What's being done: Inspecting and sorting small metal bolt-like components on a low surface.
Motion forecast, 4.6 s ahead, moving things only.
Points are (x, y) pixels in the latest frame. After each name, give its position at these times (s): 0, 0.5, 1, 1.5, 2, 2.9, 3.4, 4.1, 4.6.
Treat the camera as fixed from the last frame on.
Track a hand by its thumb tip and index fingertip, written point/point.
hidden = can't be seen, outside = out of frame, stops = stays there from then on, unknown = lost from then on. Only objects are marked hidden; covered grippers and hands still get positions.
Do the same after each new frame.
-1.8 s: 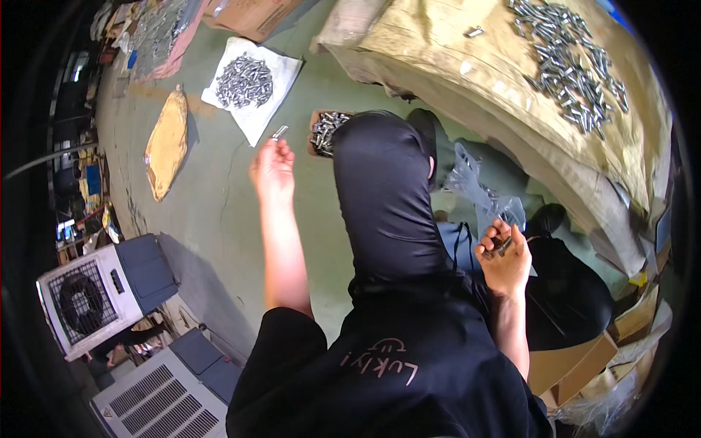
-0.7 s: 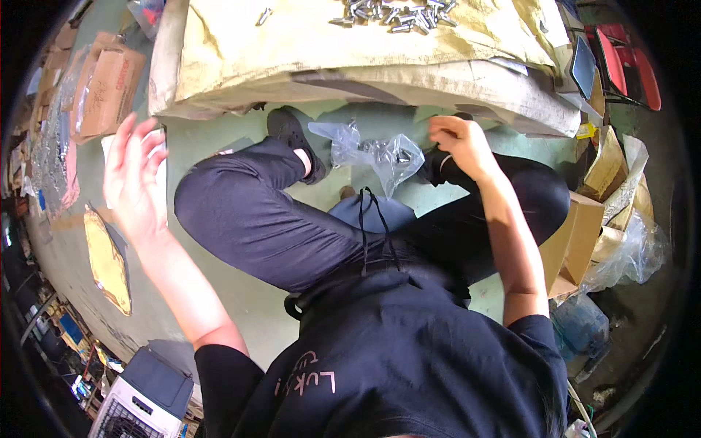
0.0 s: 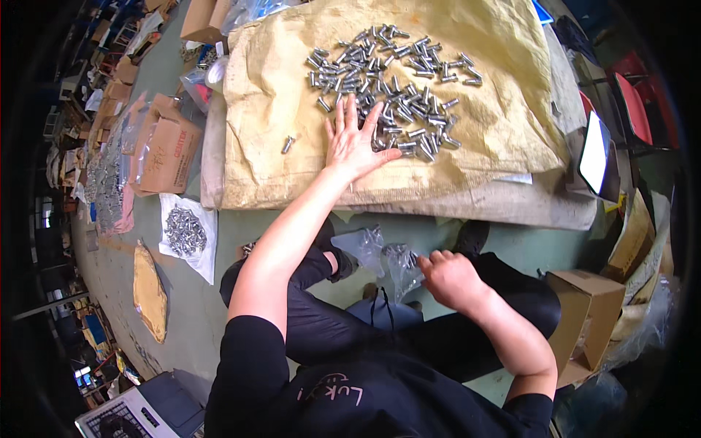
large pile of steel bolts: (389, 90) (388, 93) (389, 82) (393, 85) (382, 175) stops
handful of steel bolts: hidden hidden hidden (352, 125) (345, 133) (338, 178) (364, 296) (355, 310) (346, 305)
few steel bolts: hidden hidden hidden hidden hidden hidden hidden (382, 309) (382, 327)
left hand: (398, 155)/(378, 103) (327, 56)/(320, 43) (361, 120)/(348, 97) (359, 130)/(347, 111) (351, 131)/(344, 122) (330, 149)/(344, 152) (360, 269)/(382, 258) (338, 287)/(365, 281) (323, 291)/(355, 279)
right hand: (433, 278)/(430, 267) (425, 287)/(419, 269) (421, 287)/(415, 276) (414, 288)/(409, 279) (417, 285)/(412, 276) (405, 263)/(407, 246) (373, 287)/(374, 269) (373, 323)/(374, 307) (348, 329)/(358, 318)

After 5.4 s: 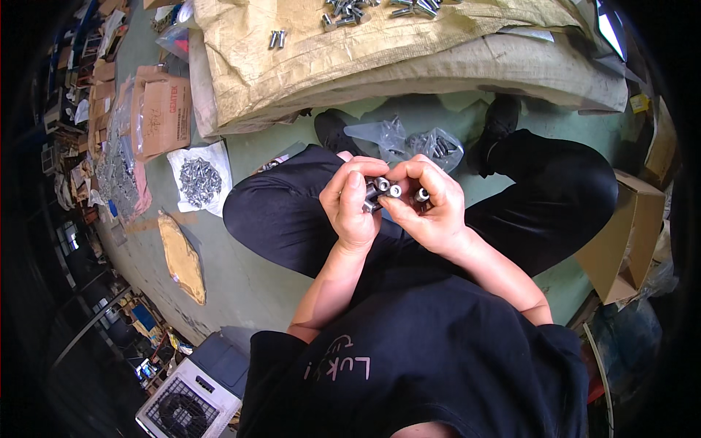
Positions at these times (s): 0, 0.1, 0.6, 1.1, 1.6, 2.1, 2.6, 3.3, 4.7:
few steel bolts: (421, 196) (421, 197) (418, 191) (429, 190) (418, 197) (427, 191) (414, 204) (423, 185) (408, 204)
left hand: (354, 174)/(382, 170) (356, 177)/(382, 168) (375, 186)/(390, 161) (333, 162)/(376, 152) (350, 159)/(390, 159) (342, 157)/(378, 163) (357, 175)/(394, 170) (372, 164)/(391, 177) (365, 160)/(371, 154)
right hand: (389, 196)/(397, 179) (389, 196)/(395, 178) (389, 194)/(394, 174) (397, 193)/(402, 191) (381, 202)/(386, 189) (404, 203)/(410, 190) (381, 203)/(388, 186) (392, 195)/(399, 171) (383, 206)/(387, 194)

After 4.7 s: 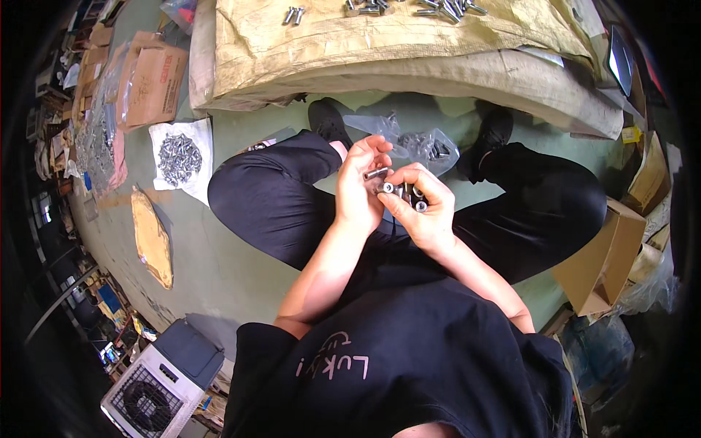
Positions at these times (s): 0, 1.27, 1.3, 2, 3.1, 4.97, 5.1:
handful of steel bolts: (378, 178) (381, 195) (384, 194) (366, 195) (364, 202) (350, 196) (350, 197)
steel bolt: hidden hidden hidden (405, 174) (400, 186) (389, 185) (388, 184)
left hand: (369, 148)/(374, 143) (366, 157)/(402, 148) (365, 160)/(397, 152) (372, 179)/(381, 165) (378, 190)/(385, 168) (377, 195)/(376, 168) (373, 194)/(377, 169)
right hand: (385, 196)/(390, 184) (383, 190)/(388, 176) (382, 190)/(386, 178) (416, 183)/(414, 162) (406, 200)/(412, 187) (397, 194)/(403, 179) (392, 197)/(400, 179)

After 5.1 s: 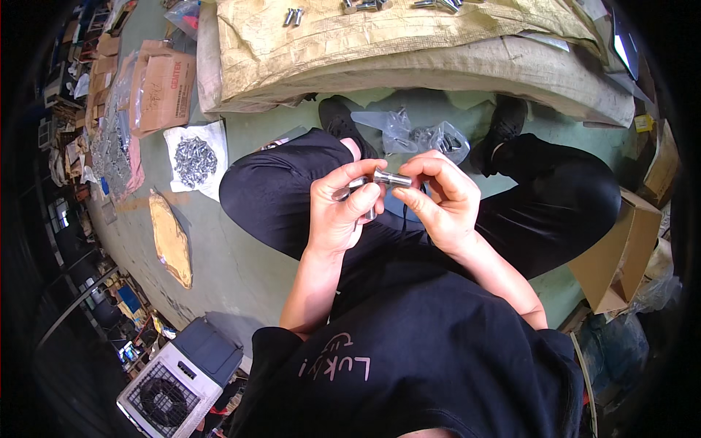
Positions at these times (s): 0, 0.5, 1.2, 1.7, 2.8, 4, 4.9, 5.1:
handful of steel bolts: (355, 193) (355, 192) (355, 191) (361, 192) (361, 197) (359, 210) (358, 200) (356, 197)
steel bolt: (392, 178) (390, 173) (388, 179) (409, 183) (394, 168) (389, 176) stops
left hand: (377, 190)/(381, 164) (375, 189)/(376, 156) (379, 188)/(377, 157) (344, 159)/(368, 149) (371, 177)/(377, 157) (367, 183)/(377, 155) (370, 186)/(375, 155) (379, 194)/(376, 159)
right hand: (396, 192)/(404, 173) (407, 185)/(402, 162) (400, 194)/(403, 155) (429, 175)/(420, 164) (412, 174)/(403, 165) (403, 190)/(404, 170) (402, 189)/(402, 165) (406, 185)/(402, 164)

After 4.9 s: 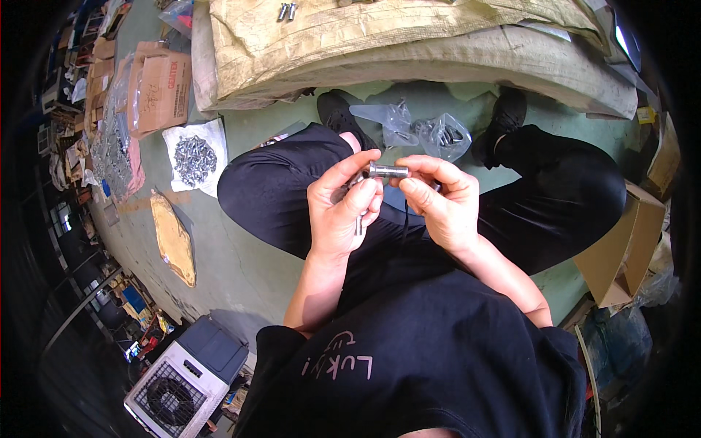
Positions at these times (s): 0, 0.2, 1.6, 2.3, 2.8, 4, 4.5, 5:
handful of steel bolts: (357, 197) (355, 194) (365, 193) (360, 184) (360, 186) (355, 191) (352, 198) (360, 214)
steel bolt: hidden hidden hidden (386, 164) (392, 172) (394, 172) (392, 179) (389, 172)
left hand: (369, 182)/(373, 149) (378, 190)/(375, 154) (341, 153)/(378, 155) (386, 177)/(386, 153) (388, 184)/(391, 164) (380, 184)/(374, 155) (369, 174)/(379, 172) (373, 175)/(381, 186)
right hand: (402, 185)/(401, 160) (406, 180)/(402, 158) (424, 164)/(422, 162) (396, 189)/(387, 179) (389, 194)/(395, 173) (409, 180)/(402, 159) (405, 185)/(399, 161) (409, 176)/(400, 160)

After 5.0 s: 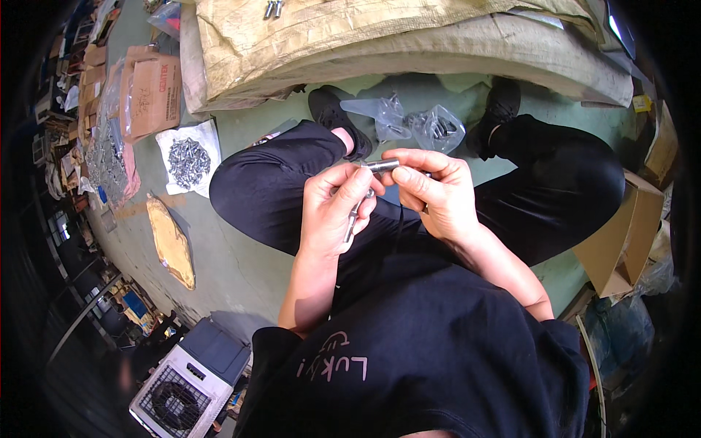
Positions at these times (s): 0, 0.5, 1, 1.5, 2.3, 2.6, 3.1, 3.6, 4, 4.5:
handful of steel bolts: (352, 210) (349, 210) (341, 193) (346, 193) (349, 214) (349, 211) (345, 190) stops
steel bolt: hidden hidden hidden hidden hidden hidden hidden hidden (365, 181) (381, 169)
left hand: (363, 170)/(372, 181) (357, 166)/(368, 173) (368, 176)/(373, 179) (377, 187)/(372, 162) (364, 176)/(378, 155) (361, 176)/(378, 159) (375, 188)/(370, 153) (378, 187)/(371, 154) (374, 191)/(377, 147) (370, 189)/(368, 149)
right hand: (401, 170)/(390, 154) (399, 170)/(385, 156) (400, 171)/(387, 156) (402, 170)/(390, 152) (394, 189)/(391, 165) (395, 190)/(391, 168) (394, 182)/(392, 157) (401, 178)/(397, 152) (390, 173)/(384, 166) (397, 173)/(394, 161)

